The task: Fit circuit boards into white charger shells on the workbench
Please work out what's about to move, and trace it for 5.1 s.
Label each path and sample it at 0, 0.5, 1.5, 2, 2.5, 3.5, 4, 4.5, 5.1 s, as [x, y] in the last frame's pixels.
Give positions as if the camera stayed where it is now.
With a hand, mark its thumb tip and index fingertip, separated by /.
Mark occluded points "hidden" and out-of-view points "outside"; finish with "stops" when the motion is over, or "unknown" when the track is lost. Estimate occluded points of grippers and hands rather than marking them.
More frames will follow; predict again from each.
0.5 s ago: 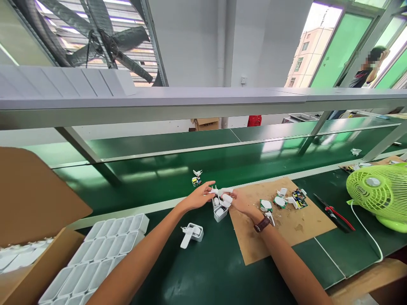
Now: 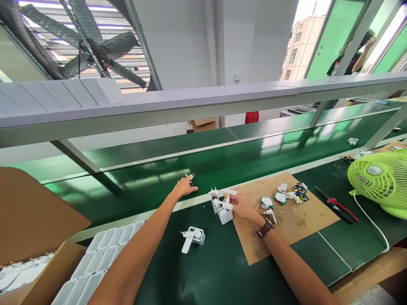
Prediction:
white charger with loose plug cap: [195, 236] [195, 236] [195, 236] [195, 236] [194, 238] [199, 213] [201, 207] [205, 205] [205, 205]
white charger with loose plug cap: [225, 212] [219, 218] [221, 221] [219, 223] [219, 223] [221, 221] [217, 203] [219, 199] [219, 199]
white charger with loose plug cap: [215, 201] [215, 201] [215, 201] [215, 201] [213, 205] [210, 209] [209, 205] [212, 201] [212, 202]
circuit board with white plug cap: [191, 180] [218, 176] [234, 193] stops
left hand: [199, 183]/[194, 178] [222, 184]/[218, 169] [218, 231]/[218, 205] [203, 224]/[200, 197] [187, 244]/[195, 218] [208, 215]/[182, 199] [209, 211]/[185, 196] [209, 210]/[188, 195] [47, 255]/[66, 240]
right hand: [222, 206]/[221, 194] [220, 216]/[217, 205] [221, 216]/[216, 207] [233, 204]/[228, 191] [212, 197]/[211, 192] [221, 229]/[220, 211] [218, 213]/[217, 193] [222, 208]/[220, 191] [211, 225]/[202, 224]

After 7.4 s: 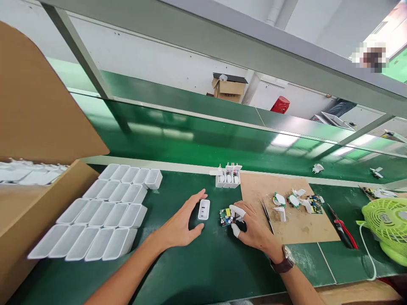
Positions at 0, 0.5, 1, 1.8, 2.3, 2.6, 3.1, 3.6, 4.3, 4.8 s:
circuit board with white plug cap: [227, 217] [221, 192] [213, 204] [211, 202] [211, 204] [206, 208] hidden hidden hidden hidden
white charger shell: [203, 209] [200, 208] [203, 203] [203, 203] [205, 204] [210, 207] [206, 207] [209, 202] stops
left hand: [200, 222]/[203, 191] [205, 227]/[201, 189] [202, 211]/[206, 190] [202, 210]/[206, 194] [203, 211]/[207, 195] [205, 215]/[209, 199] [201, 212]/[204, 188] [209, 221]/[193, 184] [198, 205]/[197, 188] [202, 210]/[195, 185]
right hand: [238, 222]/[229, 207] [227, 201]/[229, 183] [222, 213]/[217, 196] [223, 214]/[214, 193] [219, 212]/[210, 196] [218, 210]/[215, 195] [210, 214]/[203, 204] [214, 211]/[205, 200] [210, 211]/[208, 197] [213, 209]/[210, 197]

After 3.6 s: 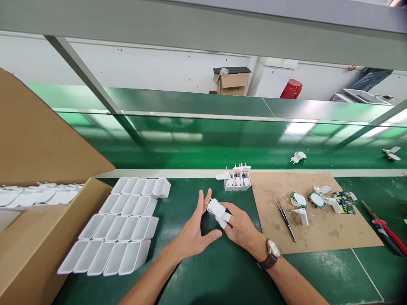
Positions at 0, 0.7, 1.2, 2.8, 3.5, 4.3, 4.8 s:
white charger with loose plug cap: [230, 182] [230, 182] [230, 182] [217, 145] [214, 167] stops
white charger with loose plug cap: [238, 181] [238, 181] [238, 181] [224, 145] [228, 169] stops
white charger shell: [217, 210] [218, 211] [218, 211] [211, 144] [200, 165] stops
circuit board with white plug cap: [298, 157] [298, 157] [298, 157] [298, 157] [278, 164] [274, 239] [264, 229]
white charger shell: [162, 187] [162, 187] [162, 187] [162, 187] [162, 187] [164, 189] [176, 184]
left hand: [219, 231]/[199, 192] [207, 214]/[204, 195] [211, 218]/[202, 192] [217, 151]/[206, 142] [190, 174]/[186, 164] [181, 181]/[177, 174] [178, 193]/[175, 197]
right hand: [224, 218]/[213, 208] [220, 218]/[217, 204] [223, 216]/[218, 204] [241, 151]/[237, 140] [256, 159]/[255, 146] [244, 197]/[244, 192] [243, 211]/[235, 194]

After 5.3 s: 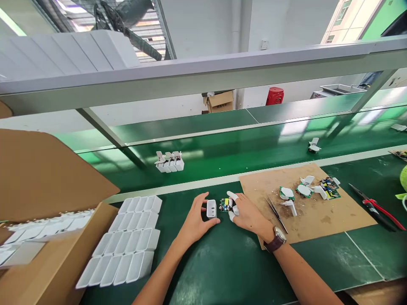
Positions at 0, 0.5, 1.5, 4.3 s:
circuit board with white plug cap: [226, 204] [225, 197] [210, 209] hidden
left hand: [216, 219]/[209, 196] [210, 217]/[202, 195] [208, 215]/[206, 200] unknown
right hand: [234, 212]/[226, 194] [229, 205]/[231, 186] [222, 221]/[212, 201] [215, 219]/[213, 214]

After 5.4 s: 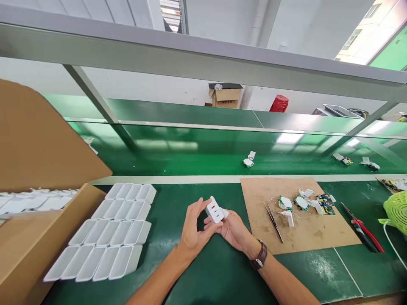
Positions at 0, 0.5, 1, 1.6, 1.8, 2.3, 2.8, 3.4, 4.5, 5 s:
white charger shell: [215, 211] [219, 204] [240, 189] stops
circuit board with white plug cap: [249, 161] [249, 161] [249, 161] [241, 166] [241, 162] [221, 244] [206, 259] [209, 238] [213, 209] [206, 225]
white charger shell: [139, 232] [139, 232] [139, 232] [139, 232] [139, 232] [139, 232] [142, 229] [199, 216] [198, 213] [197, 221]
left hand: [217, 221]/[202, 199] [215, 219]/[202, 196] [213, 212]/[209, 197] [233, 169]/[229, 160] [230, 161]/[222, 158] [211, 218]/[209, 212] [148, 230]/[142, 236] [189, 212]/[197, 206] [203, 224]/[197, 198] [200, 226]/[196, 204]
right hand: [218, 208]/[209, 213] [225, 203]/[223, 199] [236, 198]/[238, 195] [212, 224]/[218, 221] [220, 218]/[224, 218] [343, 303]/outside outside [219, 250]/[213, 235] [221, 217]/[219, 199] [218, 232]/[211, 217]

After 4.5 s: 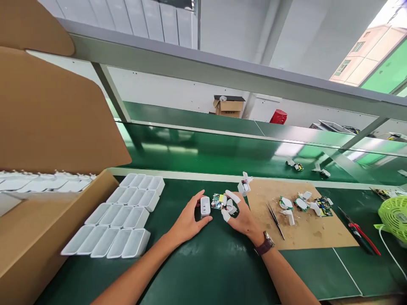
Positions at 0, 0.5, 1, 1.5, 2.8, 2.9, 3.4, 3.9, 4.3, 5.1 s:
circuit board with white plug cap: [220, 202] [216, 212] [219, 211] [220, 210] hidden hidden hidden hidden hidden hidden
white charger shell: [205, 206] [204, 211] [210, 211] [210, 211] [213, 206] [213, 206] [213, 202] [213, 203] [214, 205] [213, 208]
left hand: [210, 216]/[204, 192] [207, 217]/[206, 195] [212, 217]/[212, 195] [210, 217]/[212, 196] [204, 213]/[206, 194] [202, 211]/[204, 194] [207, 213]/[199, 190] [211, 216]/[200, 192] [212, 214]/[203, 194] [209, 220]/[204, 195]
right hand: [227, 210]/[226, 191] [226, 221]/[222, 203] [230, 223]/[223, 200] [231, 221]/[223, 198] [218, 213]/[211, 203] [218, 212]/[211, 203] [220, 213]/[213, 206] [218, 213]/[211, 206] [220, 202]/[211, 206] [218, 217]/[212, 212]

